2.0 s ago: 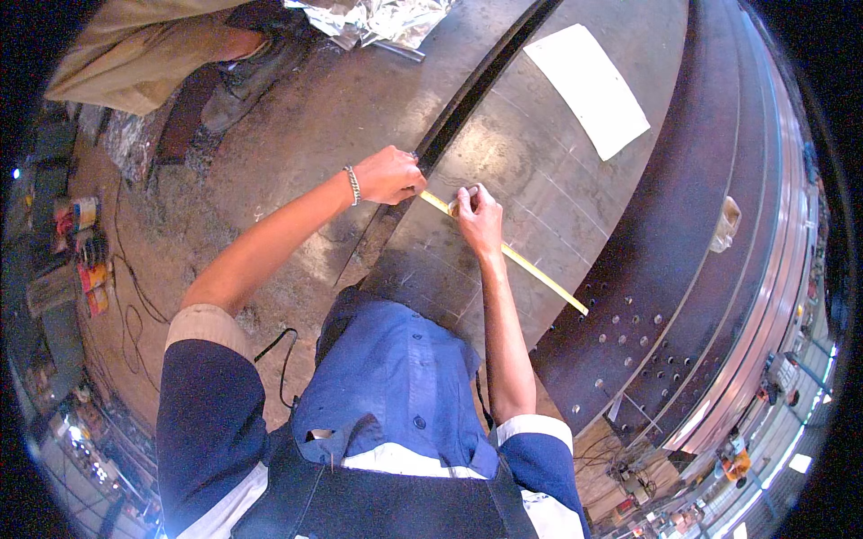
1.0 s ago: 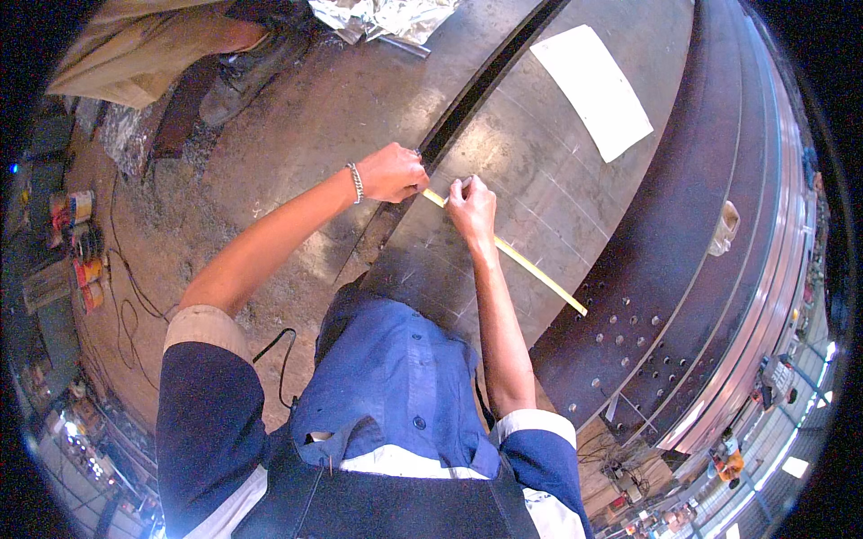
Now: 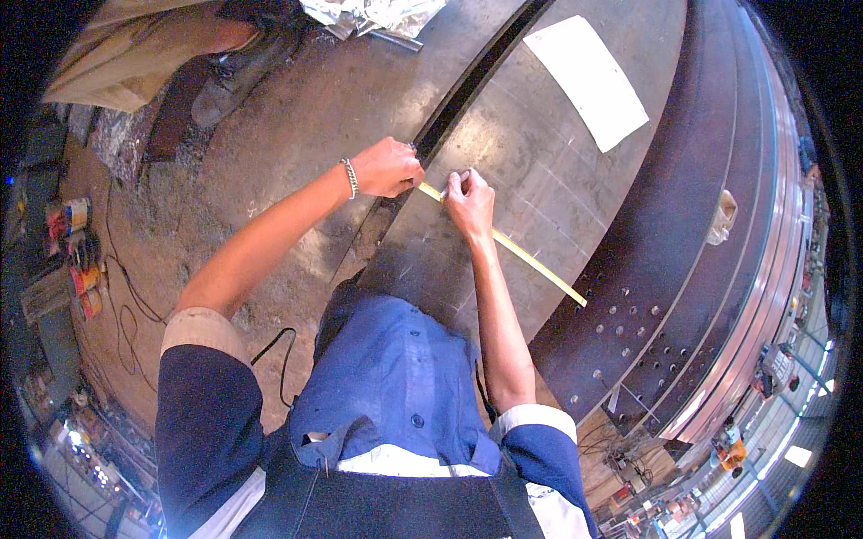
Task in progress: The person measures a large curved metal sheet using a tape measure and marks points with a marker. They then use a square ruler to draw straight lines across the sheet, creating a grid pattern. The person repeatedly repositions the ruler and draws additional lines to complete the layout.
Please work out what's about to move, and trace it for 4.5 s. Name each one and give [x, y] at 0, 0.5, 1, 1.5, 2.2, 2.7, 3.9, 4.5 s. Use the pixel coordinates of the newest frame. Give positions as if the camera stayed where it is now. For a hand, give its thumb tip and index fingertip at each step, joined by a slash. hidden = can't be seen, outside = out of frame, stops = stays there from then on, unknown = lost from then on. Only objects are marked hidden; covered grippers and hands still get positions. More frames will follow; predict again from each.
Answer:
white chalk marker: [456, 182] [473, 168] [558, 230] [568, 281] [565, 270] [562, 268] [552, 262] [539, 243]
right hand: [452, 174]/[458, 185] [465, 162]/[469, 163] [556, 224]/[557, 225] [574, 276]/[571, 283] [566, 262]/[562, 266] [562, 261]/[559, 267] [555, 255]/[551, 258] [532, 244]/[531, 245]

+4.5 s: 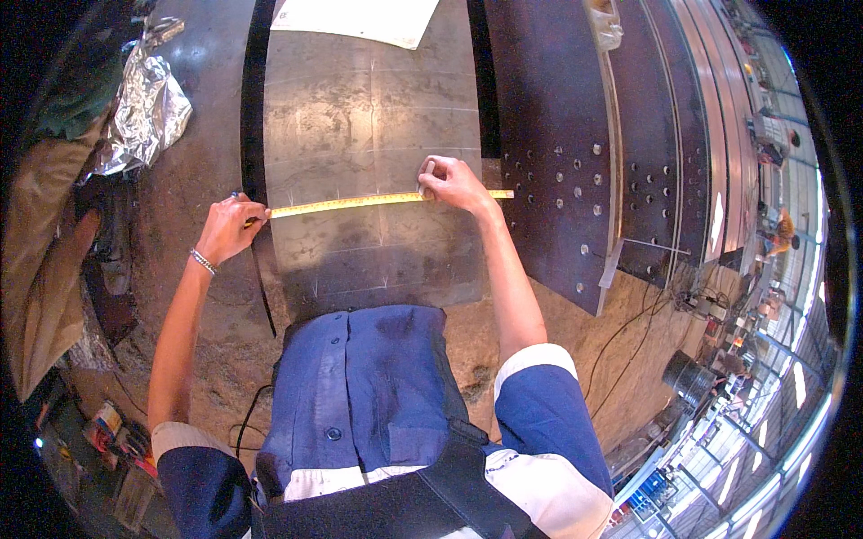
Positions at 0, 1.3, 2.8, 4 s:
white chalk marker: [427, 172] [442, 175] [457, 174] [469, 175]
right hand: [420, 178]/[423, 179] [435, 178]/[438, 177] [450, 176]/[454, 175] [463, 174]/[465, 178]

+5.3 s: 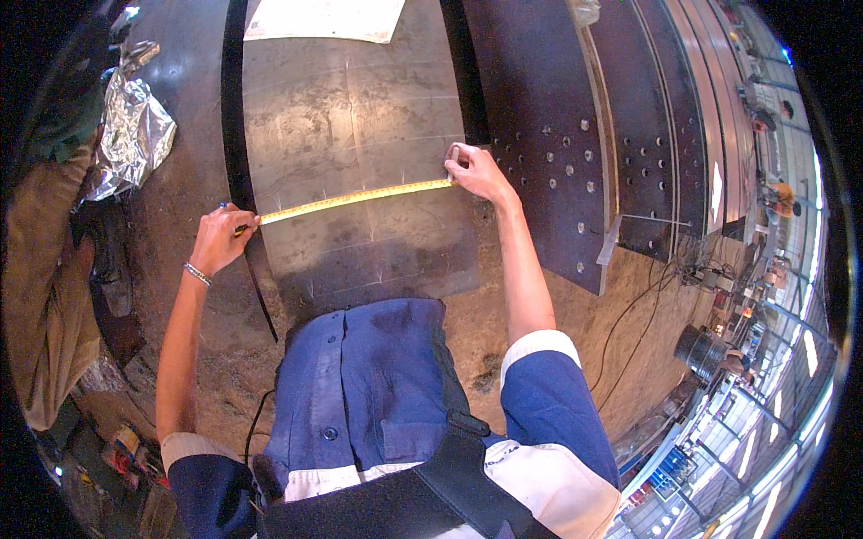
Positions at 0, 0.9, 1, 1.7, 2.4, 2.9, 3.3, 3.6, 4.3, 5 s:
white chalk marker: [453, 163] [453, 165] [452, 164] [460, 137] hidden hidden hidden hidden hidden hidden
right hand: [446, 164]/[448, 164] [447, 164]/[448, 166] [446, 164]/[448, 166] [458, 138]/[461, 137] [513, 170]/[514, 172] [483, 177]/[480, 185] [478, 176]/[483, 192] [477, 175]/[485, 192] stops

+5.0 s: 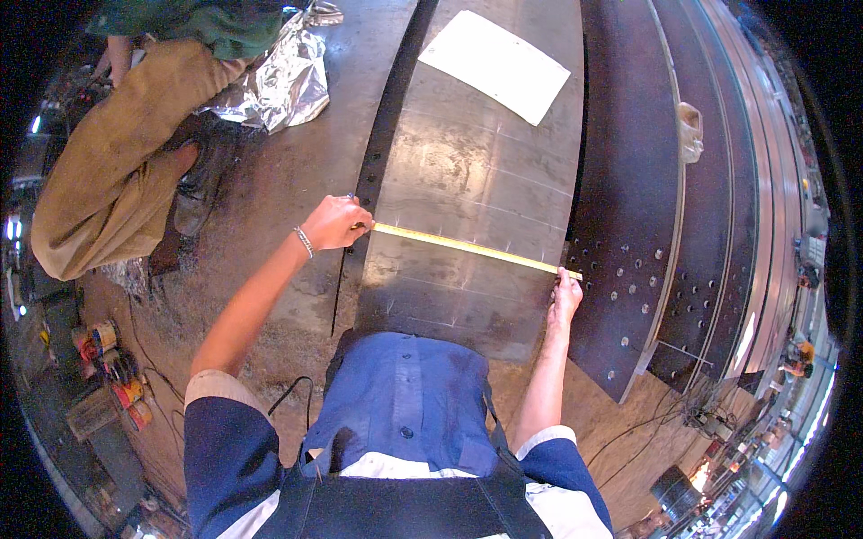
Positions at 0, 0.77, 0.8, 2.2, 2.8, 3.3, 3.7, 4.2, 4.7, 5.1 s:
yellow tape measure: [469, 247] [470, 250] [470, 252] [491, 151] stops
left hand: [361, 229]/[365, 227] [364, 231]/[365, 229] [364, 232]/[365, 230] [387, 126]/[388, 124] [390, 124]/[393, 121] [386, 124]/[389, 120] stops
right hand: [562, 266]/[564, 284] [562, 269]/[561, 281] [562, 270]/[561, 281] [581, 182]/[582, 195] [590, 190]/[589, 197] [587, 184]/[585, 190] [583, 184]/[580, 186] [583, 182]/[581, 186] [608, 200]/[605, 196] [579, 139]/[567, 140]

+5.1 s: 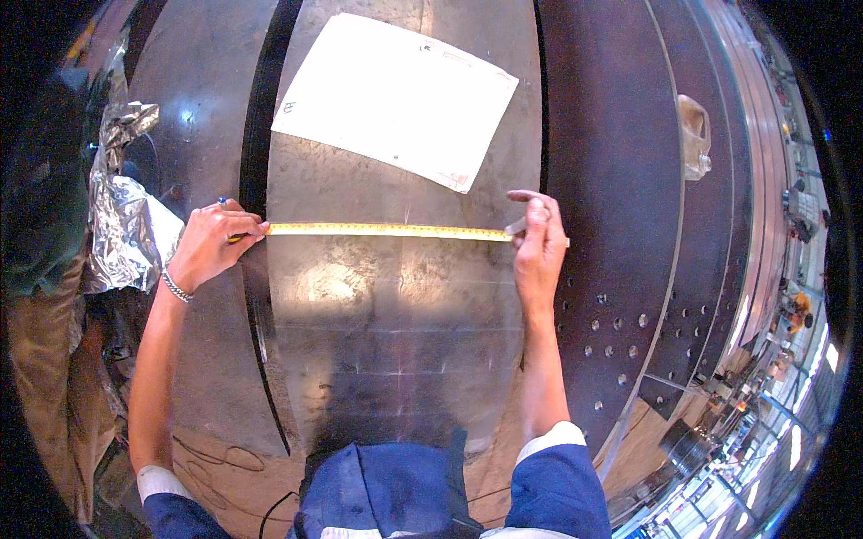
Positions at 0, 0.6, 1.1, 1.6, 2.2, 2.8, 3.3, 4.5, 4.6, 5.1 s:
yellow tape measure: [405, 230] [404, 231] [403, 231] [404, 231] [405, 230] [403, 230] [403, 230] [394, 229] [393, 229] [385, 227]
white chalk marker: [516, 225] [466, 215] [463, 216] [492, 186] [463, 212] [483, 188] [483, 190] [380, 195] [386, 190] [376, 203]
right hand: [534, 203]/[516, 201] [464, 197]/[465, 212] [460, 201]/[464, 213] [486, 180]/[481, 186] [457, 199]/[463, 212] [477, 186]/[480, 186] [480, 181]/[479, 186] [373, 177]/[378, 193] [380, 175]/[385, 191] [371, 186]/[376, 202]

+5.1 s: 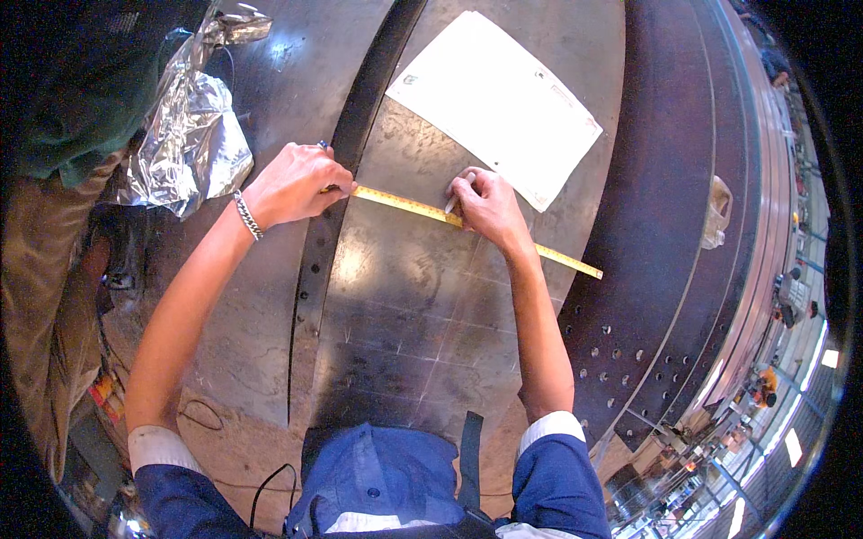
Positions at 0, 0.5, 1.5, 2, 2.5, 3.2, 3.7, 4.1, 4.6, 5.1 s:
white chalk marker: [456, 197] [456, 198] [474, 182] [457, 200] [457, 180] [408, 179] [408, 180] [405, 180] [401, 178] [437, 162]
right hand: [456, 180]/[454, 195] [452, 182]/[456, 197] [476, 167]/[470, 178] [456, 183]/[457, 194] [462, 163]/[452, 175] [404, 164]/[409, 172] [402, 166]/[409, 175] [399, 165]/[408, 175] [397, 165]/[405, 173] [438, 150]/[434, 158]

